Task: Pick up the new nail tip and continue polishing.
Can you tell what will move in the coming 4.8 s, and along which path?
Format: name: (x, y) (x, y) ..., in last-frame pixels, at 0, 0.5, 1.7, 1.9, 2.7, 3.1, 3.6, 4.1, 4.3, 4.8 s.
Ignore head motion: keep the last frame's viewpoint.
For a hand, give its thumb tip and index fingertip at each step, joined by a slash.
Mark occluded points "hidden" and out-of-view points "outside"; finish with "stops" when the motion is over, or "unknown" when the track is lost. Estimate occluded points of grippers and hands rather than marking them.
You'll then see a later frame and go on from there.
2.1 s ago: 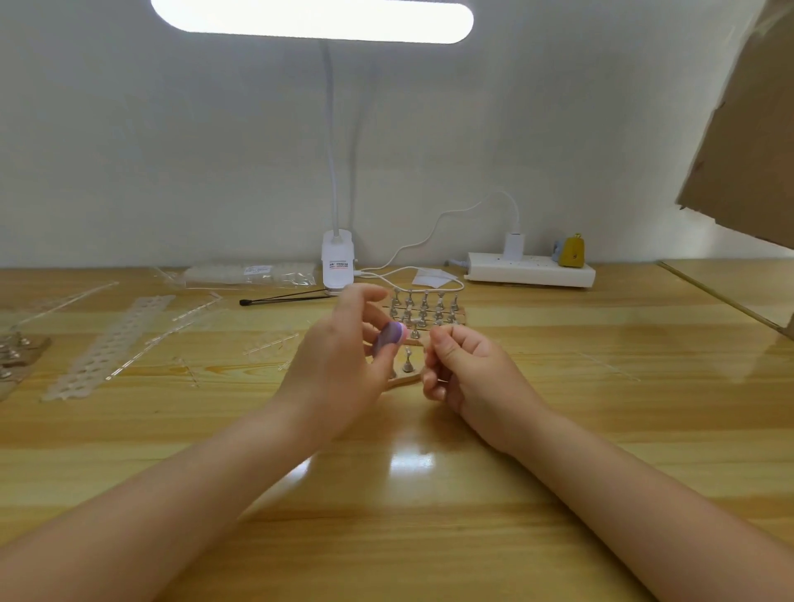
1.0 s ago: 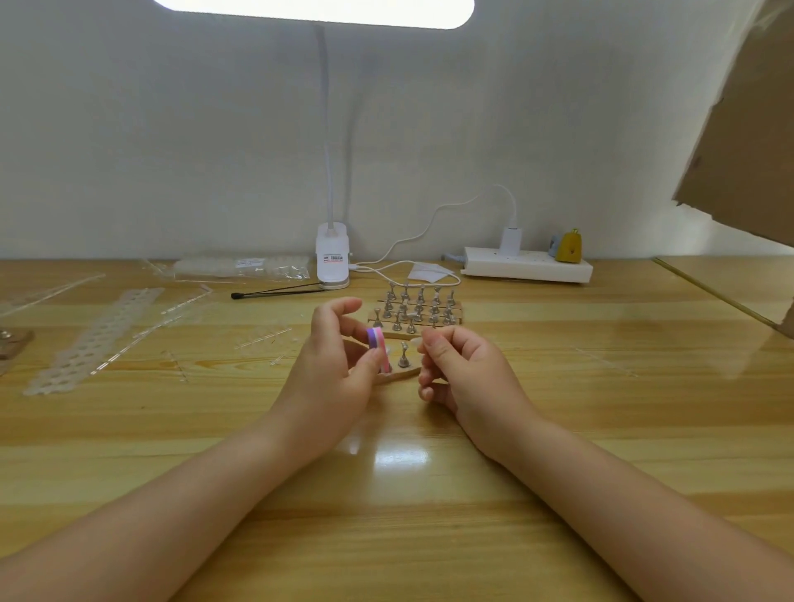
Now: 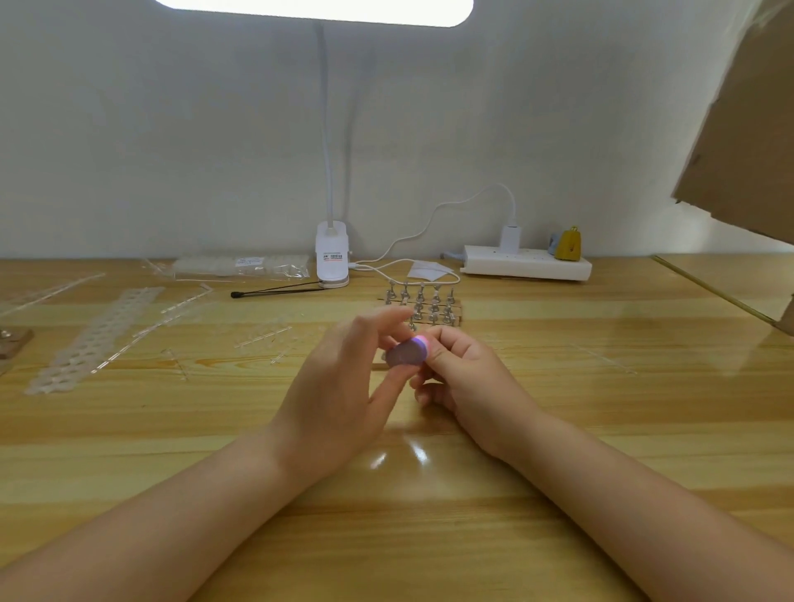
pink and purple nail buffer: (407, 351) (391, 334) (403, 343) (389, 344) (394, 353) (400, 339) (392, 349) (399, 351) (402, 339) (383, 347)
left hand: (421, 357)/(408, 306) (400, 342)/(391, 292) (414, 352)/(396, 297) (403, 351)/(384, 295) (406, 354)/(389, 306) (407, 348)/(390, 292) (404, 350)/(386, 300) (408, 358)/(399, 305) (409, 352)/(397, 287) (395, 354)/(385, 288)
right hand: (411, 335)/(401, 350) (414, 332)/(409, 355) (411, 333)/(402, 349) (413, 332)/(408, 353) (420, 329)/(414, 346) (416, 331)/(408, 350) (420, 329)/(413, 347) (423, 332)/(415, 346) (420, 332)/(410, 346) (415, 330)/(417, 352)

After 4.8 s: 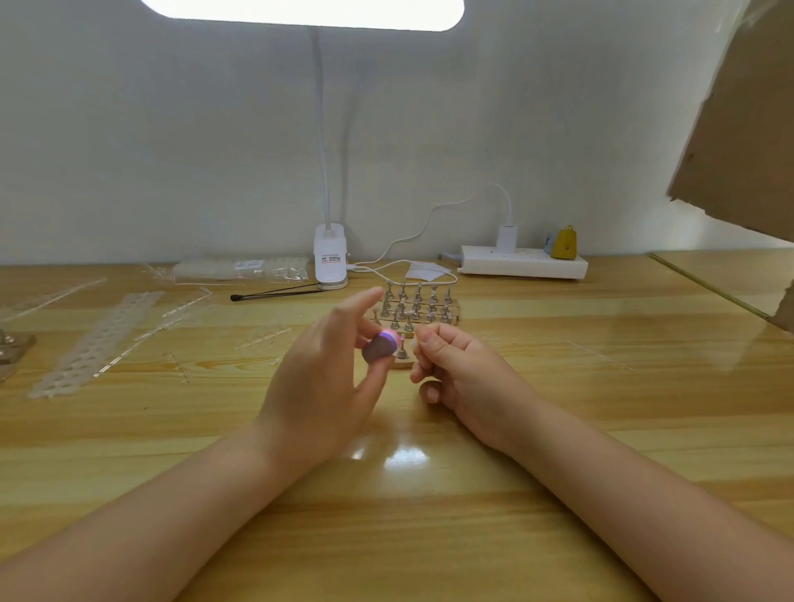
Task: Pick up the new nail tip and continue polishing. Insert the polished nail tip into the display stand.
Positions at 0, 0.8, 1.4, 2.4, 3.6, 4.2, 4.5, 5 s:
pink and purple nail buffer: (381, 346) (396, 346) (398, 346) (399, 350) (398, 353) hidden hidden hidden
left hand: (393, 353)/(382, 288) (407, 352)/(396, 290) (405, 350)/(387, 292) (409, 353)/(392, 291) (407, 365)/(399, 291) (419, 356)/(404, 295) (414, 362)/(392, 292) (413, 364)/(407, 353)
right hand: (412, 329)/(414, 351) (416, 333)/(408, 345) (421, 330)/(412, 345) (419, 329)/(411, 346) (413, 332)/(403, 350) (408, 332)/(400, 359) stops

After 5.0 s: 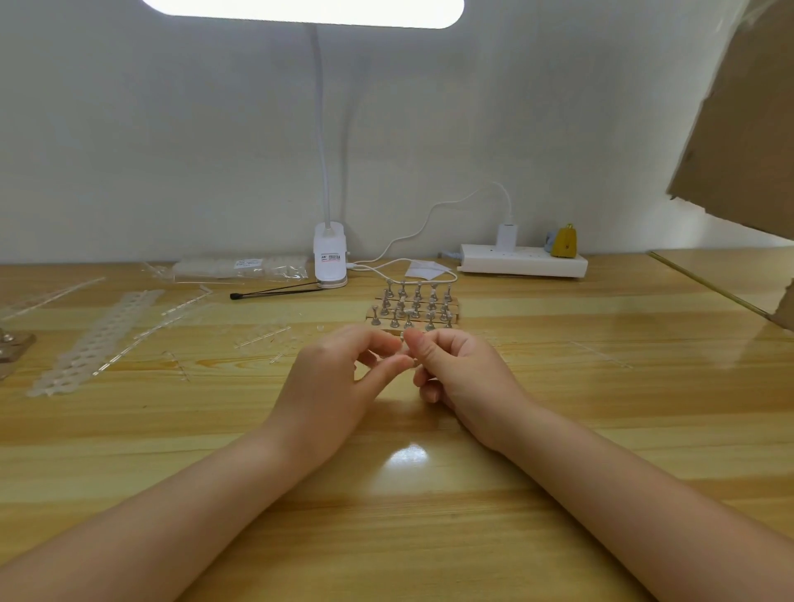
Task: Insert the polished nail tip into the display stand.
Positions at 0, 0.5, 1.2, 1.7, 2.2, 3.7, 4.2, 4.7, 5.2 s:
clear nail tip: (404, 348) (384, 343) (390, 348) (403, 359) (399, 352) (395, 348) stops
left hand: (413, 362)/(406, 351) (386, 349)/(377, 344) (391, 346)/(380, 341) (407, 356)/(395, 347) (409, 358)/(394, 348) (396, 356)/(392, 372) (376, 327)/(386, 349) (374, 338)/(386, 352) (372, 343)/(388, 364)
right hand: (404, 327)/(398, 357) (420, 354)/(416, 360) (410, 348)/(410, 356) (411, 357)/(411, 361) (402, 365)/(399, 358) (403, 362)/(399, 359) (408, 351)/(409, 350) (406, 352)/(409, 355) (502, 339)/(525, 347)

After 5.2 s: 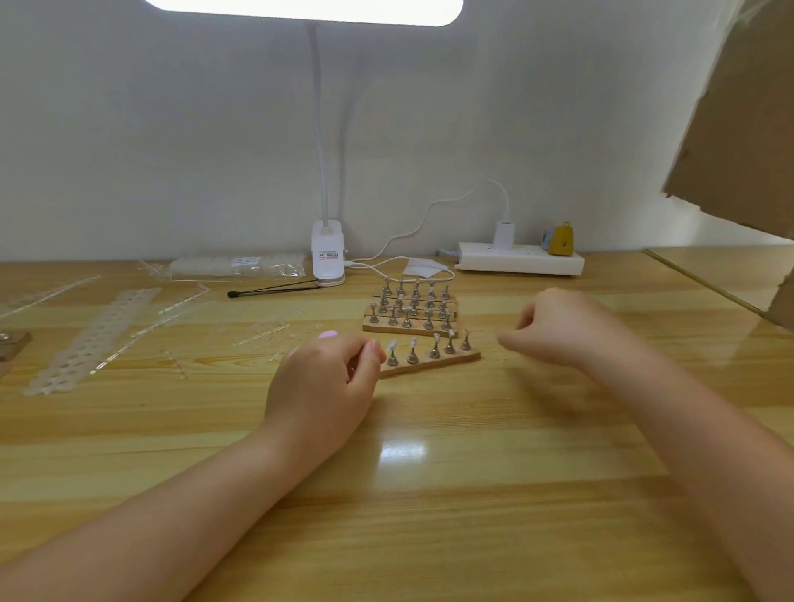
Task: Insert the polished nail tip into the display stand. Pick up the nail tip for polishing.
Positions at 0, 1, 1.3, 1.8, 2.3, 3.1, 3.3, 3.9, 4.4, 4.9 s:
pink and purple nail buffer: (328, 335) (328, 335) (328, 335) (328, 335) (328, 335) (328, 335) (328, 335) (363, 334) (394, 333) (400, 345)
clear nail tip: hidden hidden (393, 332) (389, 341) (388, 335) (404, 347) (410, 344) (415, 335) hidden hidden
thin clear plastic sprue: hidden hidden (397, 351) (394, 355) (494, 324) hidden hidden hidden hidden (514, 359)
left hand: (370, 341)/(386, 362) (390, 333)/(400, 346) (397, 331)/(392, 328) (391, 330)/(390, 341) (387, 338)/(391, 333) (404, 354)/(399, 333) (411, 367)/(421, 327) (343, 335)/(339, 324) (400, 335)/(397, 300) (403, 350)/(408, 301)
right hand: (499, 336)/(522, 344) (443, 323)/(452, 326) (394, 361)/(406, 364) (402, 350)/(411, 358) (509, 343)/(522, 347) (399, 346)/(406, 352) (401, 346)/(400, 356) (411, 336)/(414, 353) (410, 334)/(405, 342) (404, 340)/(399, 341)

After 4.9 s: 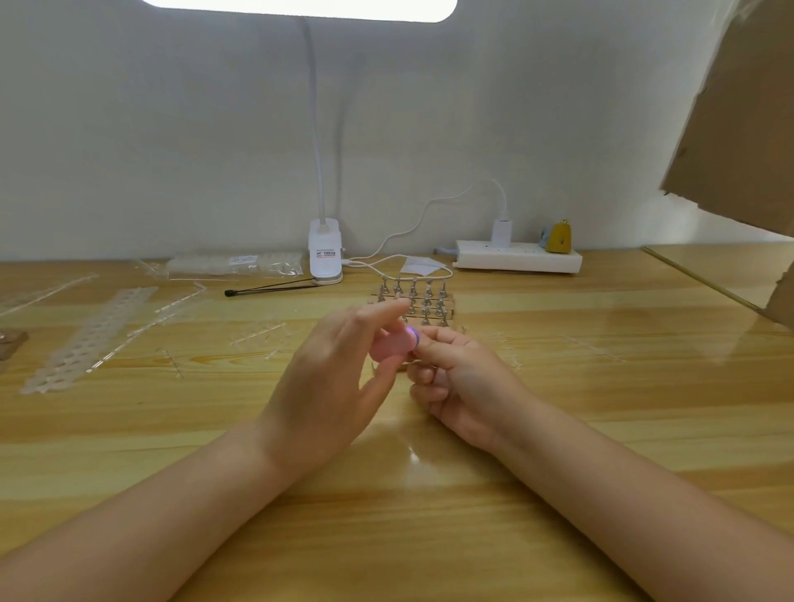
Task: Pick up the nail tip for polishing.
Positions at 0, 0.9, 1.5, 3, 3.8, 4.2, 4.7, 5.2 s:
pink and purple nail buffer: (396, 343) (403, 334) (400, 328) (389, 341) (407, 334) (389, 342) (404, 339) (376, 324)
left hand: (399, 348)/(404, 298) (403, 343)/(409, 296) (400, 337)/(400, 282) (391, 343)/(397, 294) (401, 339)/(410, 289) (395, 345)/(398, 294) (405, 346)/(409, 296) (380, 331)/(388, 285)

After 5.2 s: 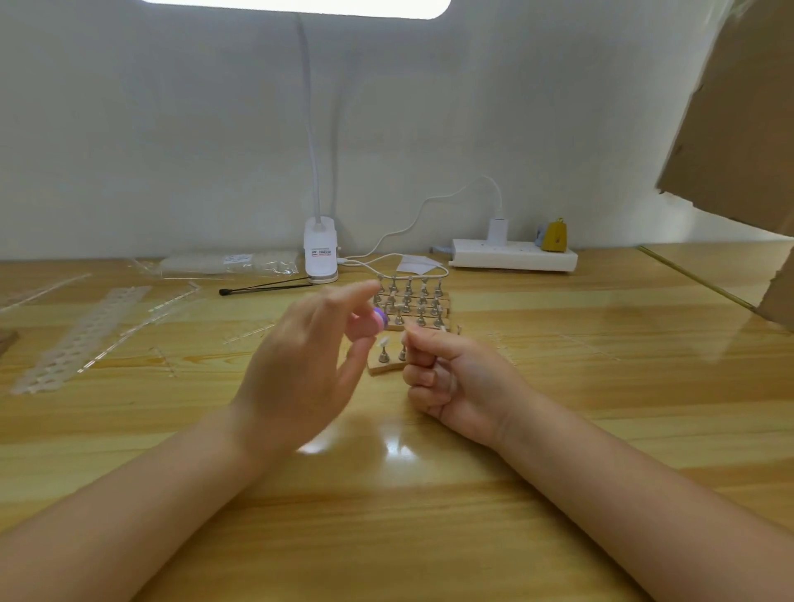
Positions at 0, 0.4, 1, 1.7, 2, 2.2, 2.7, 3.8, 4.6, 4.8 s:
pink and purple nail buffer: (370, 323) (396, 343) (394, 340) (381, 336) (386, 340) (393, 331) (386, 320) (377, 329) (387, 344) (393, 332)
left hand: (374, 330)/(381, 283) (388, 351)/(403, 306) (398, 353)/(390, 304) (389, 336)/(384, 304) (391, 338)/(387, 306) (396, 335)/(391, 304) (391, 329)/(376, 277) (370, 336)/(390, 289) (389, 351)/(396, 302) (399, 337)/(390, 288)

